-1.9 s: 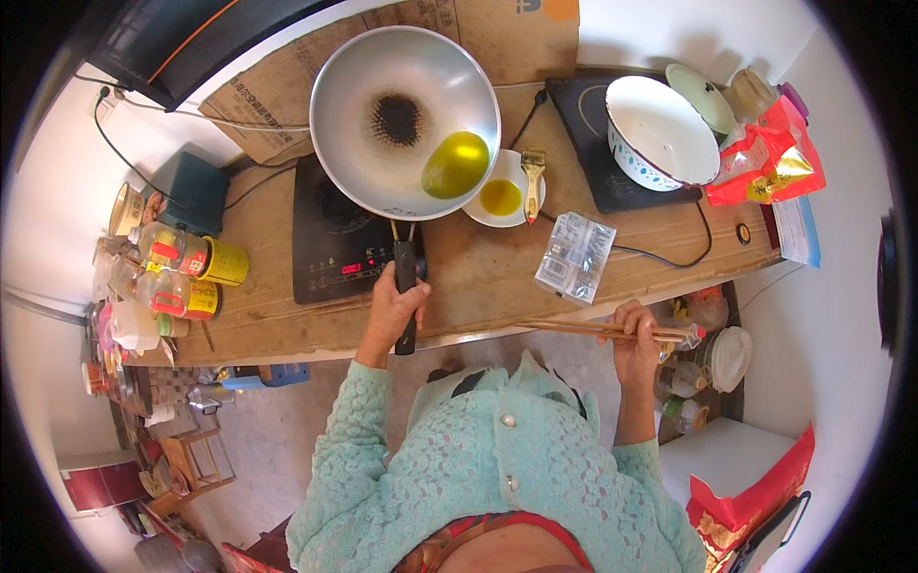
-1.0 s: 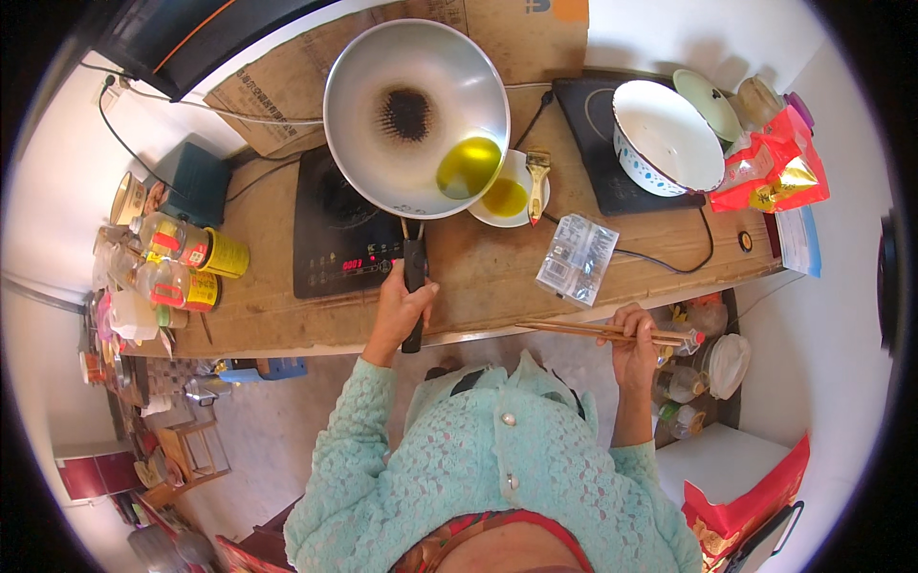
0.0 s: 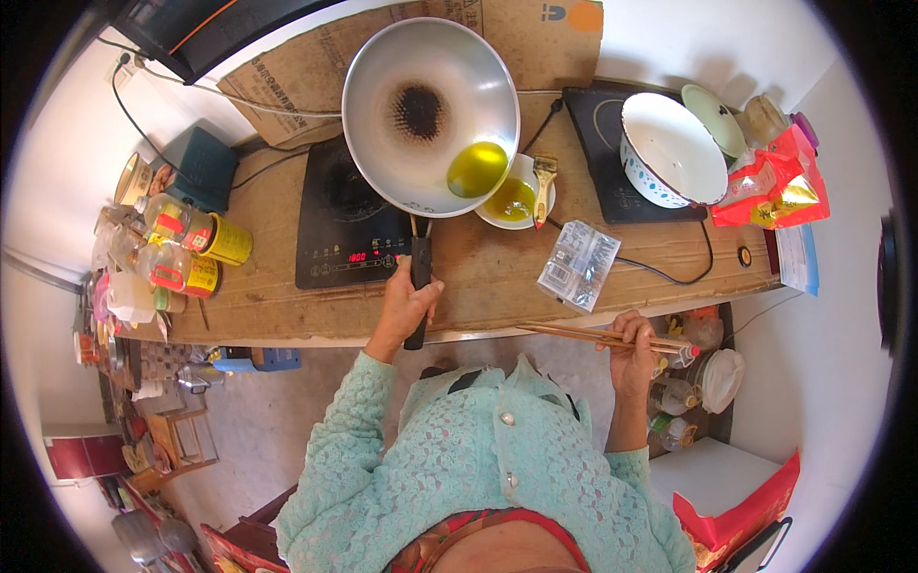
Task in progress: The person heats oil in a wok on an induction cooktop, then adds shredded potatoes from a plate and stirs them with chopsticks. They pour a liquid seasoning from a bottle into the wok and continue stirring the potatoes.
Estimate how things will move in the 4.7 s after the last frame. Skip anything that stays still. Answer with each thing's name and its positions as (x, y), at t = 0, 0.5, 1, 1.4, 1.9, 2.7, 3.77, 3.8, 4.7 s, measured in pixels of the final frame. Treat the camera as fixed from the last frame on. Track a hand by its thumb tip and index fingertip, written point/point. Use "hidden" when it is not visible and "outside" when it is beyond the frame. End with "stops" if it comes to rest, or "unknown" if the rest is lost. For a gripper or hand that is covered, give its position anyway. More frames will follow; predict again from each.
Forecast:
silver wok with black handle: (430, 117) (432, 119) (436, 119) (435, 118) (435, 123) (442, 115) (433, 117) (430, 120) (345, 172)
pair of wooden chopsticks: (602, 337) (604, 335) (603, 336) (603, 336) (602, 336) (603, 334) (601, 332) (601, 332) (539, 329)
left hand: (443, 283)/(429, 275) (444, 283)/(430, 278) (447, 284)/(433, 278) (446, 287)/(434, 274) (449, 286)/(438, 273) (445, 288)/(433, 269) (448, 288)/(438, 270) (447, 288)/(438, 270) (362, 297)/(363, 287)
right hand: (652, 326)/(629, 340) (651, 322)/(631, 338) (651, 323)/(631, 339) (652, 323)/(630, 339) (650, 325)/(630, 339) (648, 321)/(627, 336) (647, 318)/(628, 332) (647, 318)/(628, 331) (607, 302)/(588, 321)

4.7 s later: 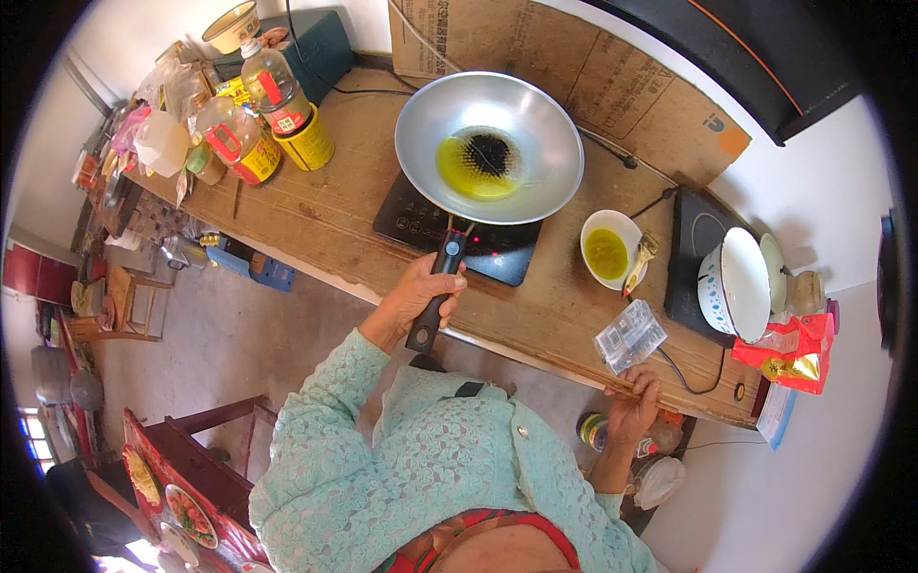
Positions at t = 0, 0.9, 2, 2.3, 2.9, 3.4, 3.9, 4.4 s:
pair of wooden chopsticks: (595, 381) (625, 388) (532, 369) (492, 371) (434, 352) (433, 358) (418, 356) (422, 357)
wooden-handled oil brush: (641, 261) (641, 261) (641, 261) (641, 261) (641, 261) (643, 263) (663, 268) (685, 291)
left hand: (464, 281)/(461, 269) (440, 267)/(445, 258) (502, 375)/(514, 358) (478, 343)/(507, 344) (410, 337)/(433, 333) (407, 341)/(429, 339) (398, 340)/(418, 340) (402, 339)/(421, 340)
right hand: (662, 385)/(637, 392) (664, 387)/(642, 394) (546, 375)/(534, 378) (493, 398)/(493, 379) (648, 281)/(650, 285) (625, 276)/(653, 270) (649, 289)/(672, 273) (677, 312)/(686, 305)

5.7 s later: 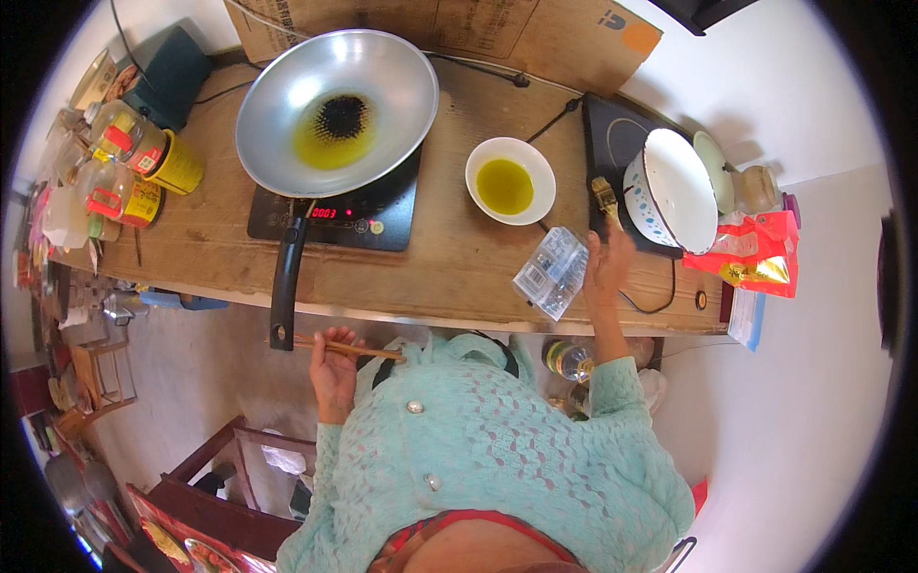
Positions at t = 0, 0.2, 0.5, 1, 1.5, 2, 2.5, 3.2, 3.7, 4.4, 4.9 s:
pair of wooden chopsticks: (344, 348) (345, 348) (337, 354) (330, 359) (327, 362) (318, 373) (314, 377) (319, 375) stops
small white bowl of oil: (509, 180) (509, 180) (510, 181) (514, 171) (490, 93) (426, 63) (404, 67) (399, 71) (396, 73) (407, 75) (413, 82)
left hand: (316, 335)/(332, 333) (314, 336)/(331, 335) (311, 345)/(329, 342) (308, 350)/(326, 347) (305, 355)/(321, 351) (298, 365)/(314, 363) (295, 371)/(310, 368) (297, 369)/(313, 366) stops
right hand: (592, 233)/(610, 219) (573, 206)/(557, 211) (541, 194)/(524, 198) (550, 182)/(534, 184) (547, 94)/(529, 99) (483, 48)/(471, 64) (456, 42)/(455, 58) (452, 49)/(450, 65) (447, 61)/(446, 70) (461, 73)/(456, 87) (469, 78)/(466, 92)

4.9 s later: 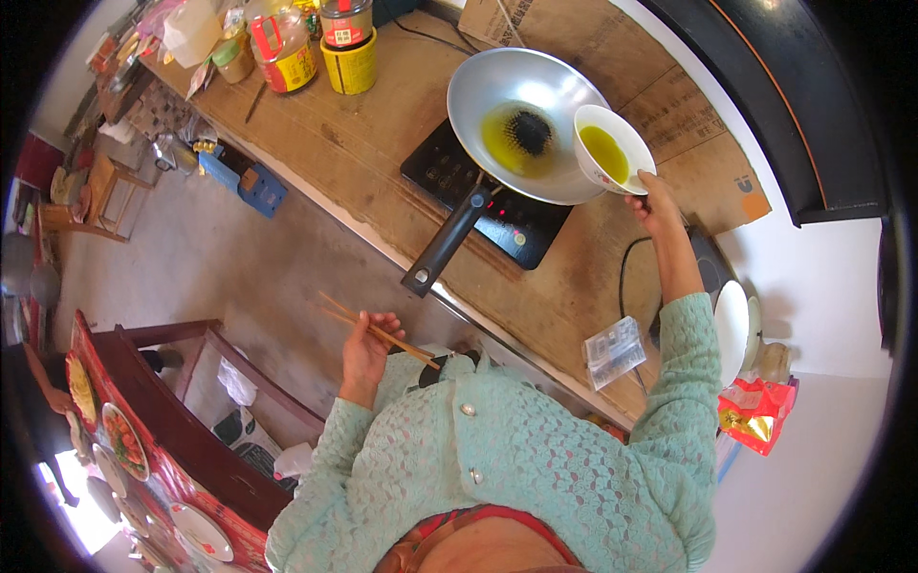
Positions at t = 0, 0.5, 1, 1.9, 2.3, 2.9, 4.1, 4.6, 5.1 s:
small white bowl of oil: (614, 150) (628, 150) (628, 147) (626, 145) (626, 141) (624, 139) (625, 127) (619, 128) (606, 135)
right hand: (640, 170)/(632, 179) (651, 169)/(646, 180) (652, 165)/(647, 176) (649, 165)/(646, 174) (650, 162)/(645, 171) (649, 160)/(644, 171) (650, 145)/(643, 148) (645, 150)/(639, 149) (631, 153)/(625, 162)

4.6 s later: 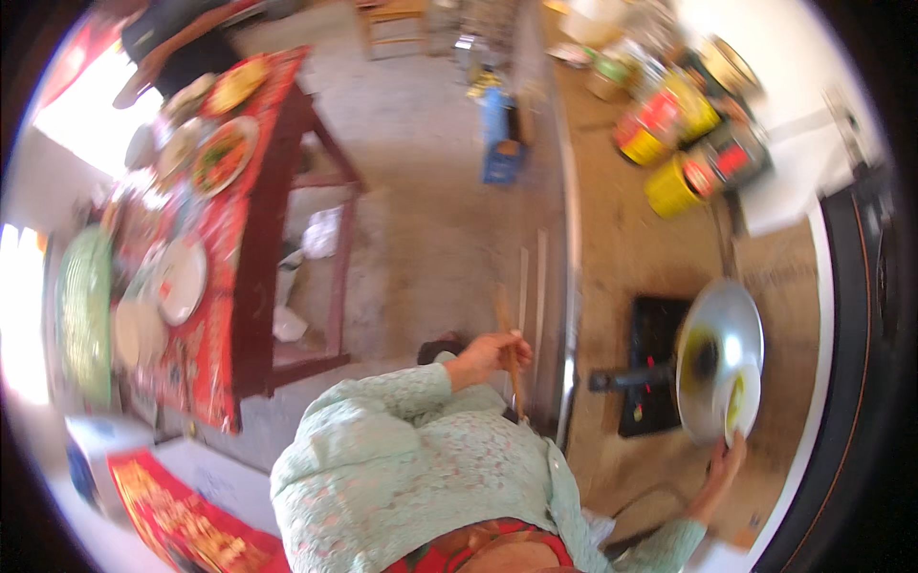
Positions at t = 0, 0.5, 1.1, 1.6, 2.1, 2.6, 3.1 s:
pair of wooden chopsticks: (511, 358) (504, 348) (500, 353) (474, 370) (461, 374) (414, 350) (337, 339)
small white bowl of oil: (740, 404) (735, 401) (734, 400) (734, 384) (752, 397) (745, 382) (654, 219)
left hand: (516, 333)/(525, 349) (508, 328)/(514, 345) (503, 330)/(510, 347) (478, 349)/(487, 365) (465, 353)/(473, 369) (413, 326)/(422, 342) (333, 326)/(353, 336)
right hand: (737, 433)/(735, 428) (733, 427)/(724, 428) (732, 425)/(724, 426) (736, 409)/(728, 411) (751, 424)/(743, 426) (746, 411)/(735, 413) (700, 251)/(692, 262)

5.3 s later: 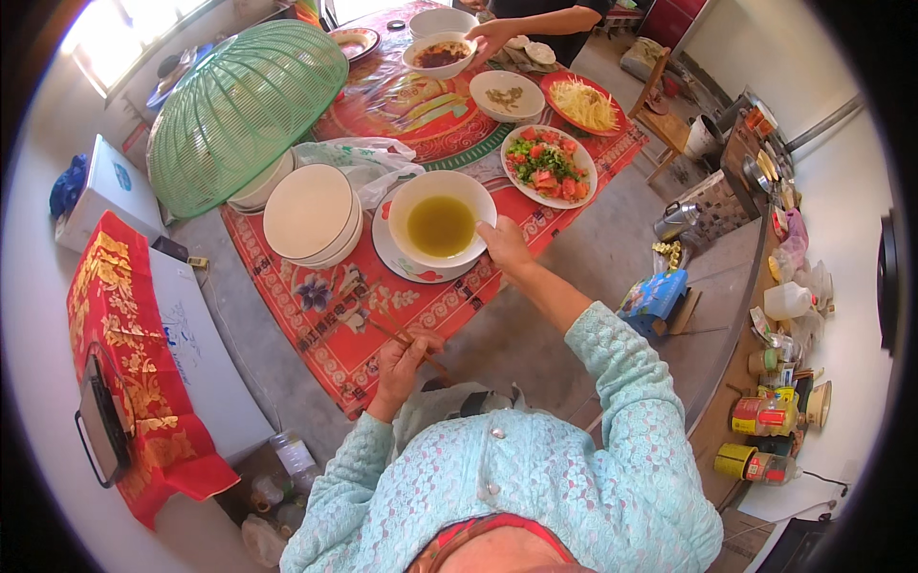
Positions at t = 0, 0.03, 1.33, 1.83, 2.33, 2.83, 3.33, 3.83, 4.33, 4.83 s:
pair of wooden chopsticks: (397, 338) (397, 338) (504, 344) (565, 310) (626, 313) (694, 317) (675, 366) (649, 411) (647, 442) (671, 515)
red plate of shredded potatoes: (581, 103) (581, 103) (581, 103) (581, 103) (581, 103) (581, 103) (582, 105) (575, 105) (655, 121) (748, 347)
left hand: (423, 341)/(436, 345) (422, 340)/(436, 345) (498, 324)/(513, 331) (570, 283)/(584, 302) (630, 293)/(636, 310) (630, 180)/(626, 185) (596, 136)/(584, 135) (576, 141)/(565, 137) (644, 137)/(642, 133) (716, 333)/(722, 326)
right hand: (477, 224)/(475, 236) (476, 224)/(475, 237) (528, 324)/(545, 281) (566, 361)/(584, 314) (639, 342)/(627, 331) (705, 339)/(696, 326) (685, 388)/(675, 377) (655, 429)/(646, 418) (651, 458)/(642, 444) (666, 558)/(658, 544)

